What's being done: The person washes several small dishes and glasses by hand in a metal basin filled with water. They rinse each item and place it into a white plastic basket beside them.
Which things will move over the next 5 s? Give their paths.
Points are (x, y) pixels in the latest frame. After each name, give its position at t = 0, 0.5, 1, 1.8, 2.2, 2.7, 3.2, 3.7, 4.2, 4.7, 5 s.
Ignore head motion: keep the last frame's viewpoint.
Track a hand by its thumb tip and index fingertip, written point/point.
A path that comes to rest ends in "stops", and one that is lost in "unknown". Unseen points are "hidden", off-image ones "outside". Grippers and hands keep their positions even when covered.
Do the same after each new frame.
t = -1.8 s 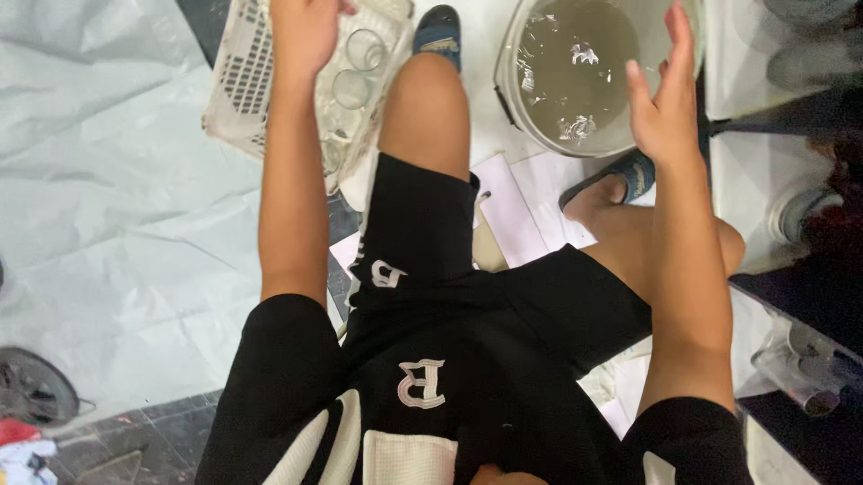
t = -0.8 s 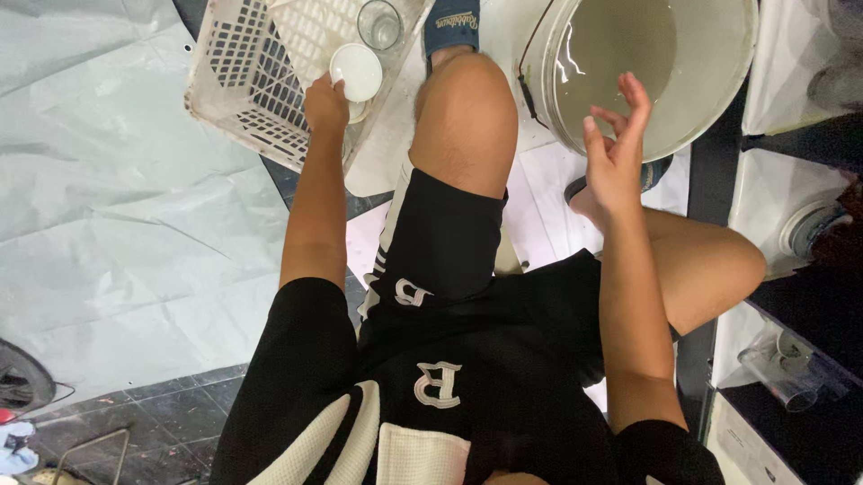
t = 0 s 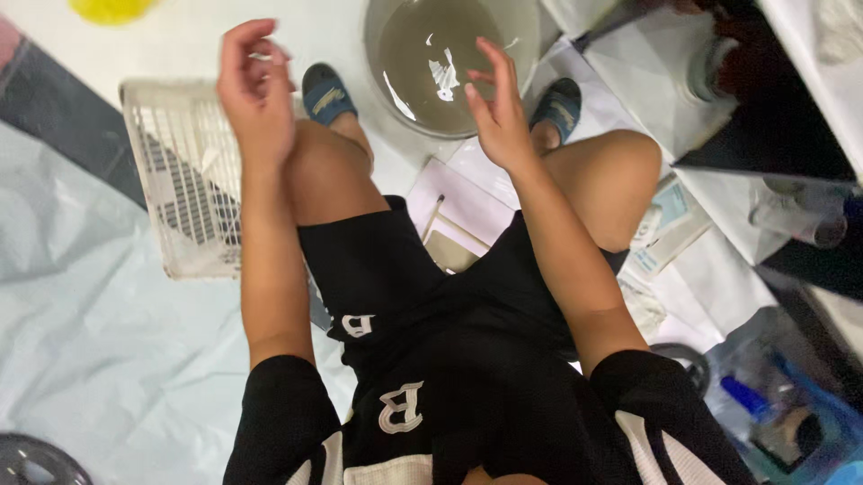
tall clear glass: hidden hidden hidden (501, 49) (469, 66) (432, 65) (441, 63) (449, 28) (461, 24) (456, 63) (461, 73)
left hand: (278, 55)/(271, 34) (478, 53)/(493, 21) (489, 63)/(503, 32) (500, 94)/(498, 7) (461, 102)/(439, 43) (455, 77)/(416, 50) (457, 89)/(430, 51) (461, 56)/(440, 2) (480, 64)/outside (449, 50)/(454, 48) (453, 83)/(472, 65)
right hand: (469, 89)/(484, 43) (544, 18)/outside outside (508, 94)/(497, 73) (492, 59)/(491, 31) (477, 77)/(471, 54) (482, 73)/(477, 47) (491, 58)/(487, 3) (441, 75)/outside (444, 100)/(453, 30) (458, 105)/(458, 48)

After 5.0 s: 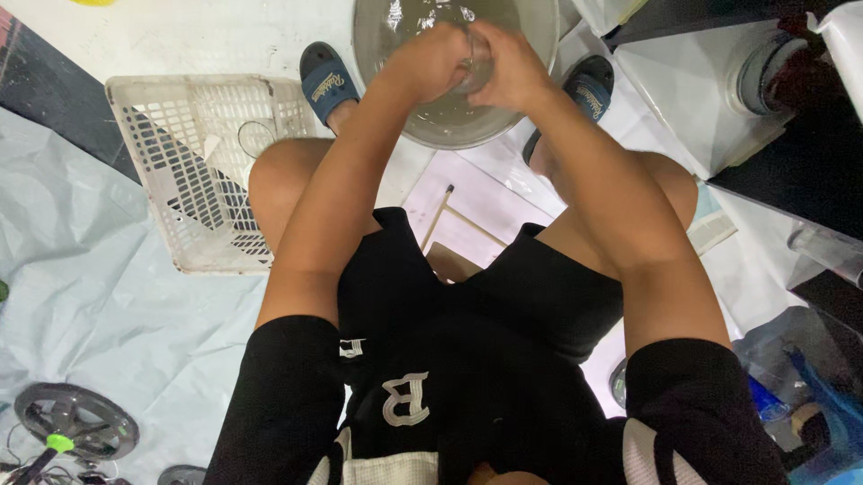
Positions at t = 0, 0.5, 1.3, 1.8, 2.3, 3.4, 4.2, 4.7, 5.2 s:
tall clear glass: (472, 62) (461, 49) (474, 76) (462, 32) (453, 30) (462, 36) (463, 19) (469, 28) (481, 72)
right hand: (469, 97)/(469, 30) (472, 95)/(483, 20) (459, 78)/(491, 72) (438, 73)/(473, 29) (428, 73)/outside (467, 69)/(462, 9) (450, 69)/outside (462, 73)/outside (469, 96)/(496, 49)

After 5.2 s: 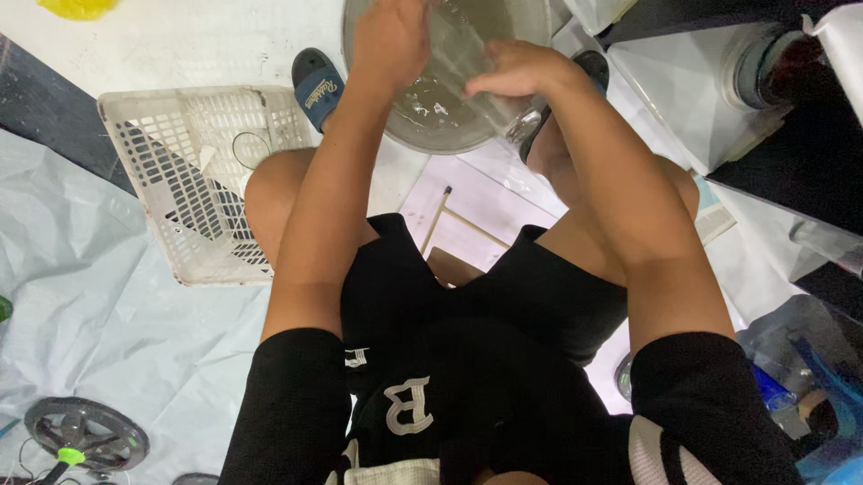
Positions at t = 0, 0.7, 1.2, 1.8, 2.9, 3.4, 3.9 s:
tall clear glass: (475, 73) (455, 44) (437, 34) (482, 17) (467, 47) (489, 68) (484, 71)
right hand: (464, 98)/(490, 49) (431, 91)/(455, 20) (424, 83)/(438, 4) (459, 67)/outside (471, 86)/(469, 27) (485, 98)/(496, 35) (482, 98)/(491, 65)

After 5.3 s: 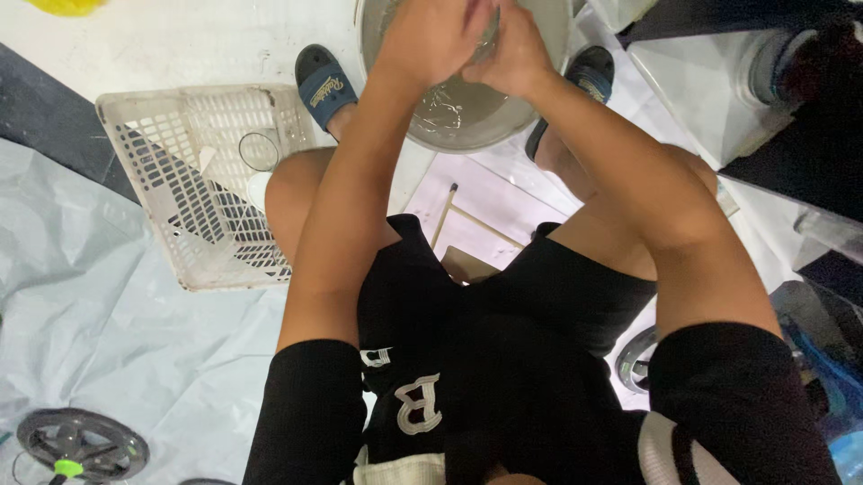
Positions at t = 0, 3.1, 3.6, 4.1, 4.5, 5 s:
tall clear glass: (485, 35) hidden (156, 165) (197, 129) (221, 108) (217, 119)
right hand: (458, 66)/outside (497, 78)/(484, 12) (378, 96)/(378, 19) (346, 119)/(332, 64) (356, 111)/(332, 63) (377, 119)/(350, 66)

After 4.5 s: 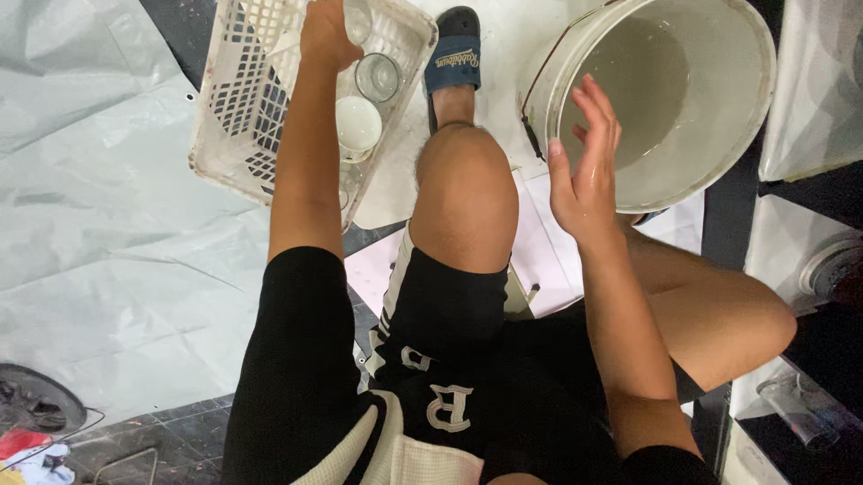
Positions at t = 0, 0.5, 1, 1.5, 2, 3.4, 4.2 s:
tall clear glass: (353, 24) (354, 38) (355, 54) stops
blue cup with white inside: hidden hidden hidden hidden hidden (643, 117) (661, 115)
left hand: (364, 46)/outside (410, 23)/outside (773, 150)/(833, 117) (677, 163)/(706, 132) (685, 148)/(716, 115) (660, 120)/(709, 61) (626, 113)/(703, 57)
right hand: (558, 143)/(578, 92) (580, 164)/(605, 111) (704, 182)/(749, 137) (833, 53)/(846, 38) (850, 75)/(852, 53) (618, 140)/(664, 87) (633, 149)/(683, 85)

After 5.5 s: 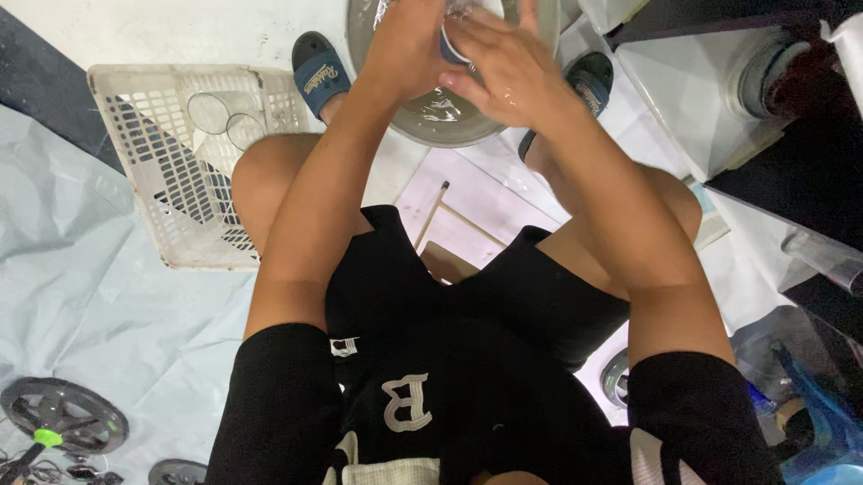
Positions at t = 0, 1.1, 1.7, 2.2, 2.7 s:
blue cup with white inside: (457, 38) (462, 85) (486, 68) (448, 13) (445, 19)
left hand: (464, 64)/outside (461, 116)/(445, 65) (479, 99)/(488, 35) (453, 55)/outside (443, 57)/outside
right hand: (451, 73)/(456, 34) (490, 33)/(488, 14) (514, 36)/(504, 10) (478, 38)/(457, 2) (431, 103)/(449, 45)

